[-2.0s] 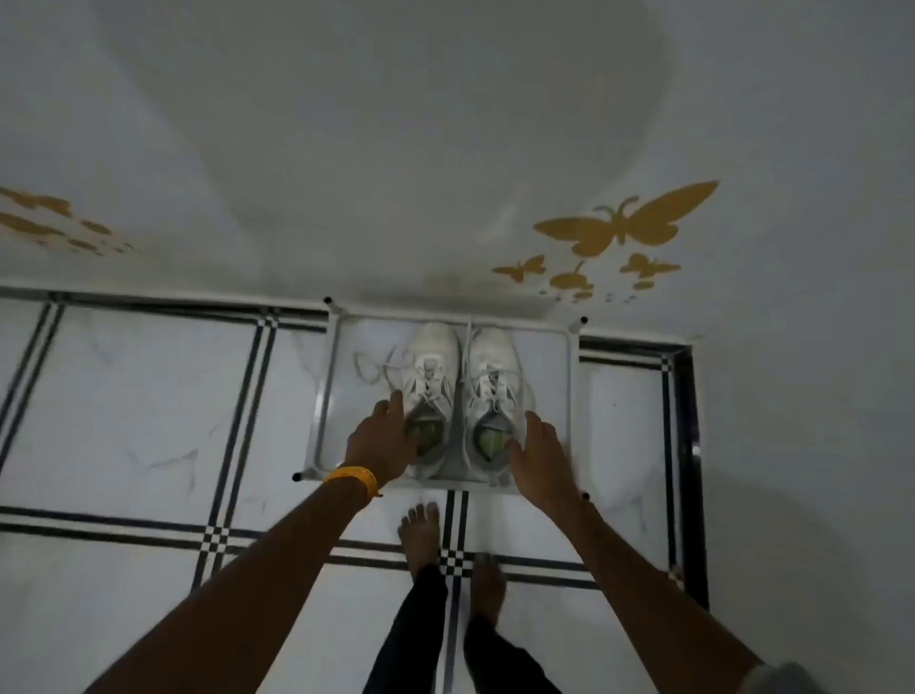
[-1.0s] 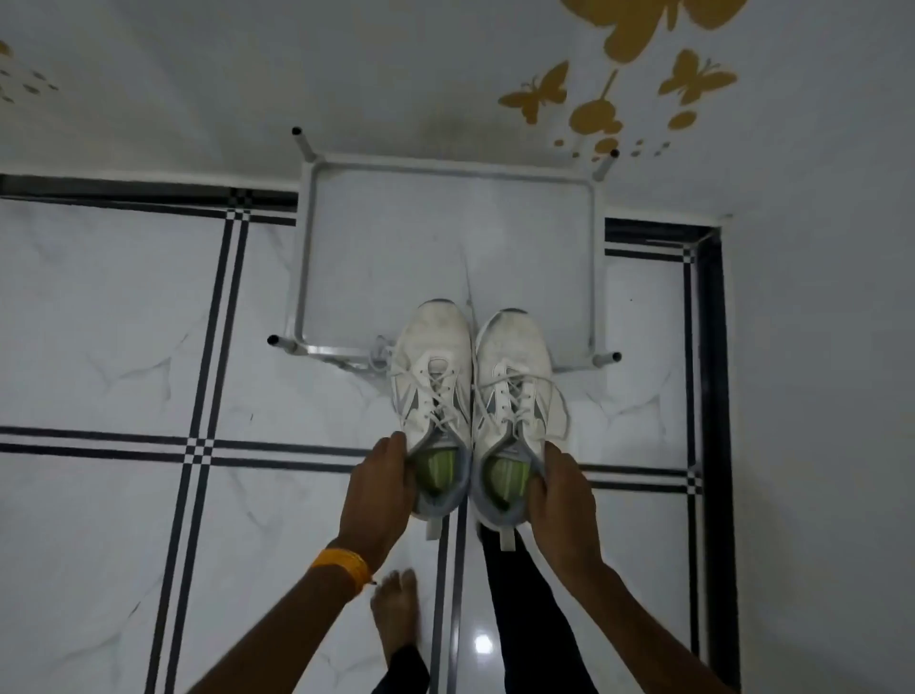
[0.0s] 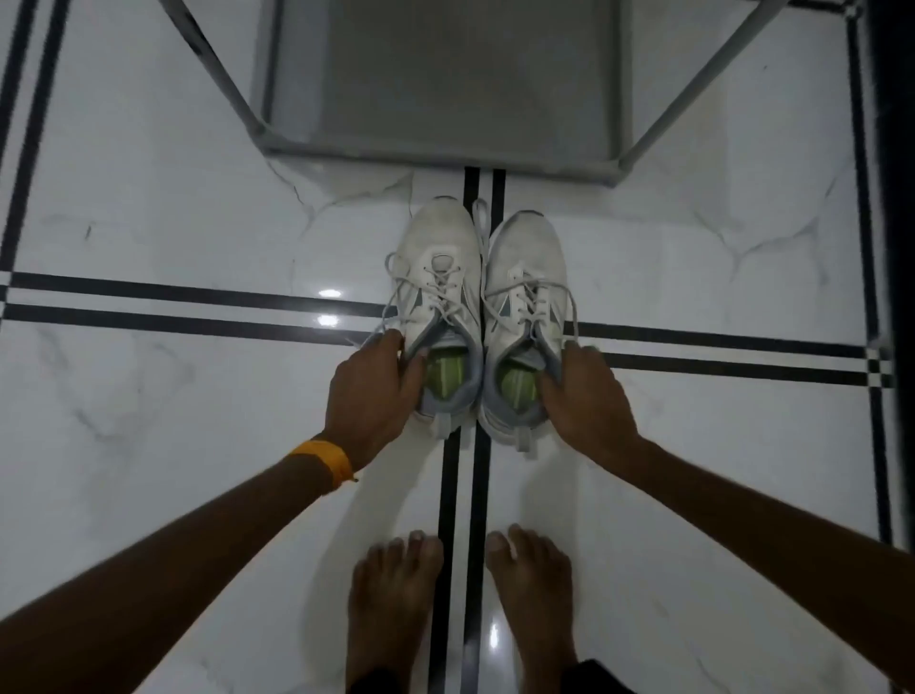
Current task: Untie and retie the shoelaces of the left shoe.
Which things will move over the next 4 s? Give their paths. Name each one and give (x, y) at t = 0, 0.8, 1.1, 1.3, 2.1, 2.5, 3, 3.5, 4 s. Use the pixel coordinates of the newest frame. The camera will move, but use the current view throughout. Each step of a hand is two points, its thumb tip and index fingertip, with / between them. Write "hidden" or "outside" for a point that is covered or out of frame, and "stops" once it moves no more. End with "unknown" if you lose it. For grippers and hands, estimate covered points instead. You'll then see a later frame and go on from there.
white and grey sneaker: (440, 315) (444, 325) (447, 335) (445, 352) (443, 352) (445, 345) (444, 357) (446, 340) (448, 334)
white and grey sneaker: (523, 325) (530, 343) stops
left hand: (420, 345)/(411, 356) (398, 297)/(396, 298) (398, 281)/(415, 294) (448, 228)/(464, 248) (480, 253)/(470, 264) (465, 265)/(487, 236) (464, 220)/(464, 252) (365, 244)/(370, 255) (407, 293)/(414, 269)
right hand: (546, 368)/(563, 356) (499, 298)/(499, 302) (490, 298)/(486, 305) (434, 302)/(423, 296) (488, 183)/(471, 221) (476, 233)/(462, 259) (442, 272)/(472, 261) (573, 246)/(584, 259) (521, 304)/(520, 292)

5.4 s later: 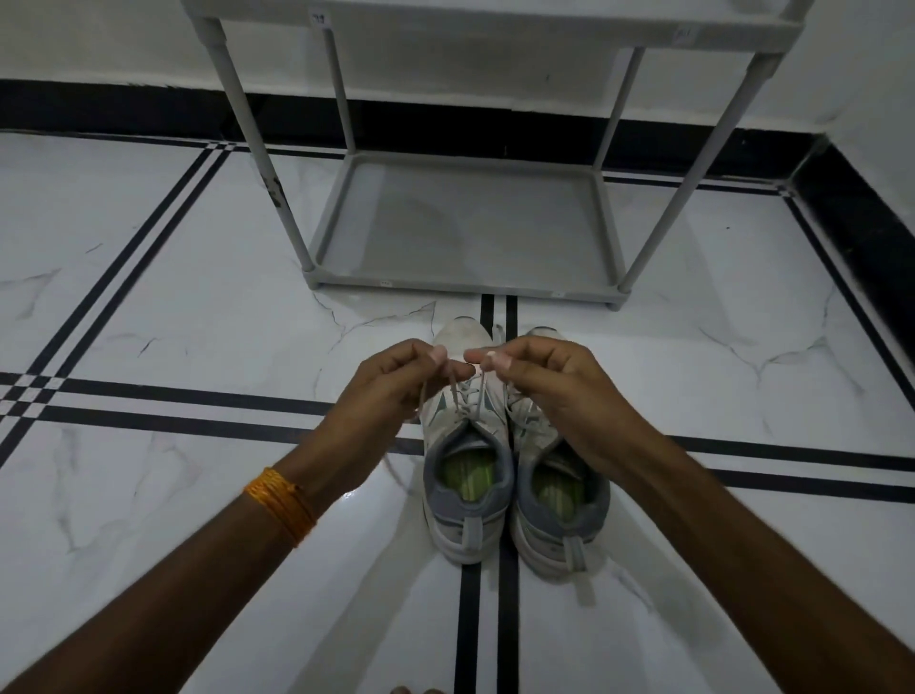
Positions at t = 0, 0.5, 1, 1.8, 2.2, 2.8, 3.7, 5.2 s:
left hand: (443, 350)/(456, 376) (455, 364)/(471, 358) (461, 365)/(474, 358) (469, 365)/(462, 375) (480, 384)/(469, 378) (469, 362)/(471, 391) (406, 357)/(437, 393) (434, 357)/(425, 397)
right hand: (496, 364)/(480, 367) (493, 364)/(474, 348) (479, 388)/(473, 359) (480, 387)/(496, 353) (477, 396)/(469, 377) (481, 385)/(484, 351) (544, 376)/(529, 398) (498, 421)/(510, 438)

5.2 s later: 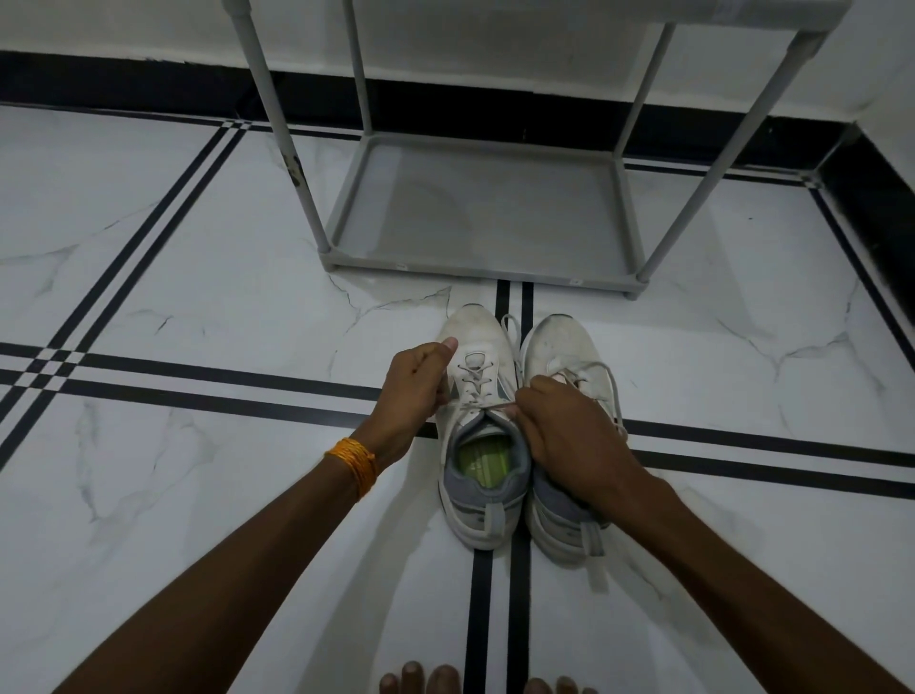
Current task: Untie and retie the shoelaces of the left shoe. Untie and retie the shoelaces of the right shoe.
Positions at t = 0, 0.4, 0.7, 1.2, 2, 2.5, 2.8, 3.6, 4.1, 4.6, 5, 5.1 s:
white and grey sneaker: (480, 422) (485, 425) (484, 425) (482, 424) (452, 412) stops
left hand: (451, 341)/(442, 380) (444, 345)/(432, 312) (473, 403)/(484, 388) (469, 388)/(460, 403) (433, 362)/(417, 383) (557, 415)/(564, 407) (550, 415)/(552, 400) (563, 431)/(536, 422) (552, 353)/(515, 380) (649, 324)/(625, 313) (646, 304)/(625, 284) (642, 275)/(601, 298)
right hand: (514, 406)/(526, 424) (517, 400)/(526, 355) (504, 418)/(509, 402) (515, 419)/(511, 404) (481, 403)/(493, 414) (592, 426)/(599, 424) (604, 424)/(608, 433) (587, 429)/(621, 439) (619, 369)/(664, 393) (622, 224)/(615, 225) (630, 214)/(612, 206) (647, 225)/(621, 190)

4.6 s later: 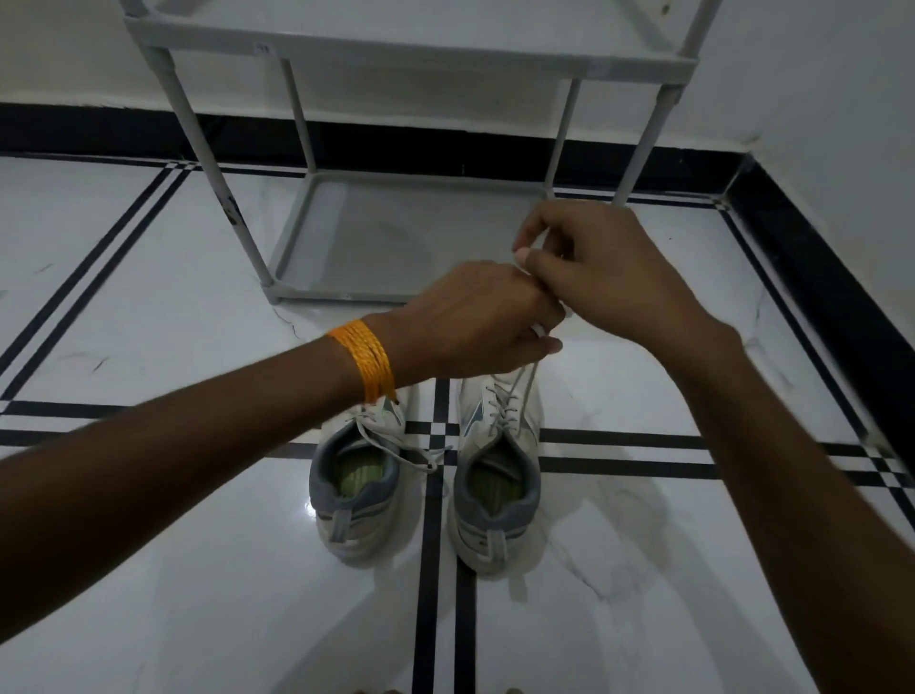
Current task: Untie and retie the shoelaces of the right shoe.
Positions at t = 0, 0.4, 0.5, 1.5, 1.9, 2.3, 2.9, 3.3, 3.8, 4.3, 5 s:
left hand: (554, 337)/(534, 328) (553, 319)/(536, 302) (547, 293)/(515, 316) (527, 292)/(517, 243) (518, 305)/(520, 322) (517, 301)/(520, 323) (373, 364)/(371, 357) (490, 418)/(489, 412) (476, 405)/(465, 409) (465, 426)/(452, 424) (466, 411)/(442, 430)
right hand: (521, 250)/(516, 250) (527, 241)/(512, 234) (543, 250)/(518, 220) (572, 211)/(562, 203) (559, 295)/(577, 258) (509, 335)/(534, 312) (622, 377)/(616, 387) (515, 421)/(508, 404) (523, 415)/(518, 424) (512, 428)/(527, 445) (512, 423)/(516, 439)

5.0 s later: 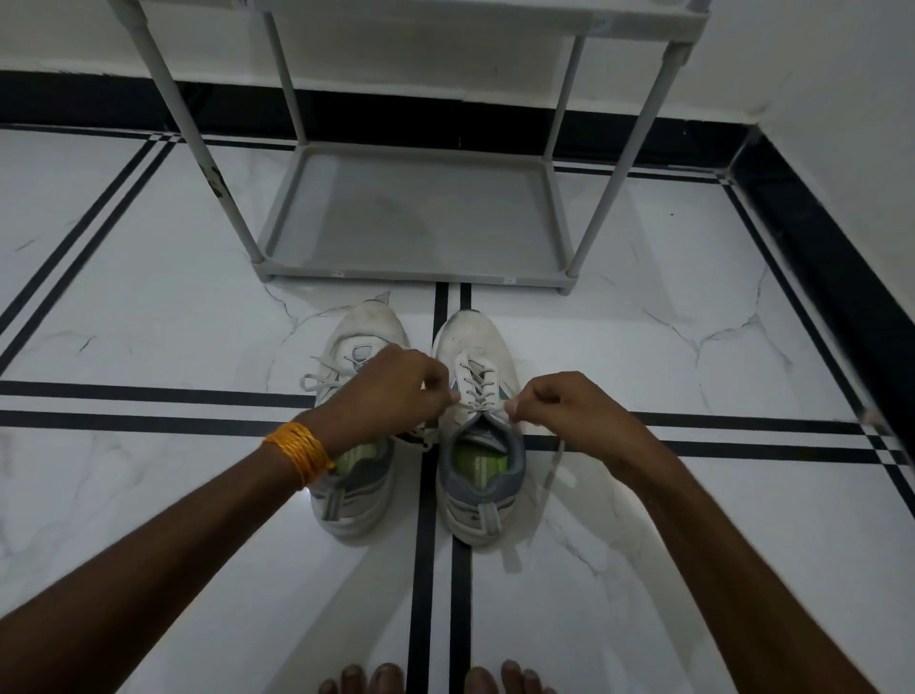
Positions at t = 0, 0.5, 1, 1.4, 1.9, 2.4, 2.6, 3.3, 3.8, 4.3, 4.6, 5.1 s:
left hand: (459, 390)/(435, 409) (475, 351)/(484, 374) (481, 375)/(492, 365) (492, 384)/(476, 357) (498, 379)/(479, 383) (484, 379)/(492, 373) (480, 372)/(476, 378) (478, 367)/(470, 395) (440, 362)/(422, 384) (460, 349)/(453, 384) (458, 345)/(449, 376) (447, 353)/(443, 367)
right hand: (507, 402)/(511, 418) (510, 371)/(493, 360) (495, 375)/(487, 358) (488, 394)/(475, 367) (491, 396)/(500, 377) (493, 382)/(487, 389) (495, 385)/(486, 398) (485, 380)/(492, 386) (536, 397)/(528, 420) (470, 454)/(512, 435) (506, 411)/(519, 432) (553, 375)/(557, 404)

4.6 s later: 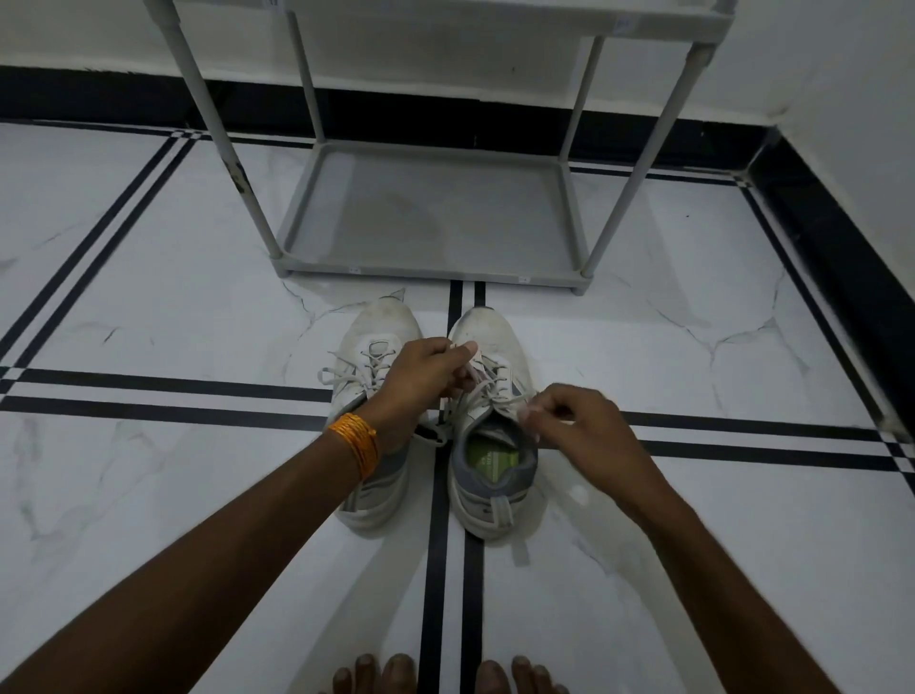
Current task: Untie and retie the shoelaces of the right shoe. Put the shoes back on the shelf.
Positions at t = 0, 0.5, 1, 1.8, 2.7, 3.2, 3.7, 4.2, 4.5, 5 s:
white and grey sneaker: (367, 396) (367, 396) (367, 396) (367, 396) (367, 396) (367, 396) (387, 391) (393, 323) (407, 61) outside
white and grey sneaker: (492, 418) (495, 417) (491, 417) (487, 419) (489, 420) (488, 419) (472, 395) (491, 338) (572, 145) outside
left hand: (475, 341)/(465, 372) (462, 349)/(459, 363) (450, 352)/(453, 364) (473, 394)/(474, 382) (483, 381)/(464, 400) (482, 358)/(451, 382) (362, 417)/(357, 389) (364, 367)/(366, 333) (363, 146)/(359, 93) outside
right hand: (521, 408)/(534, 429) (568, 373)/(572, 402) (560, 381)/(570, 407) (505, 411)/(513, 412) (529, 403)/(518, 407) (525, 409)/(514, 409) (496, 408)/(503, 375) (532, 392)/(540, 320) (657, 213)/(660, 126) outside

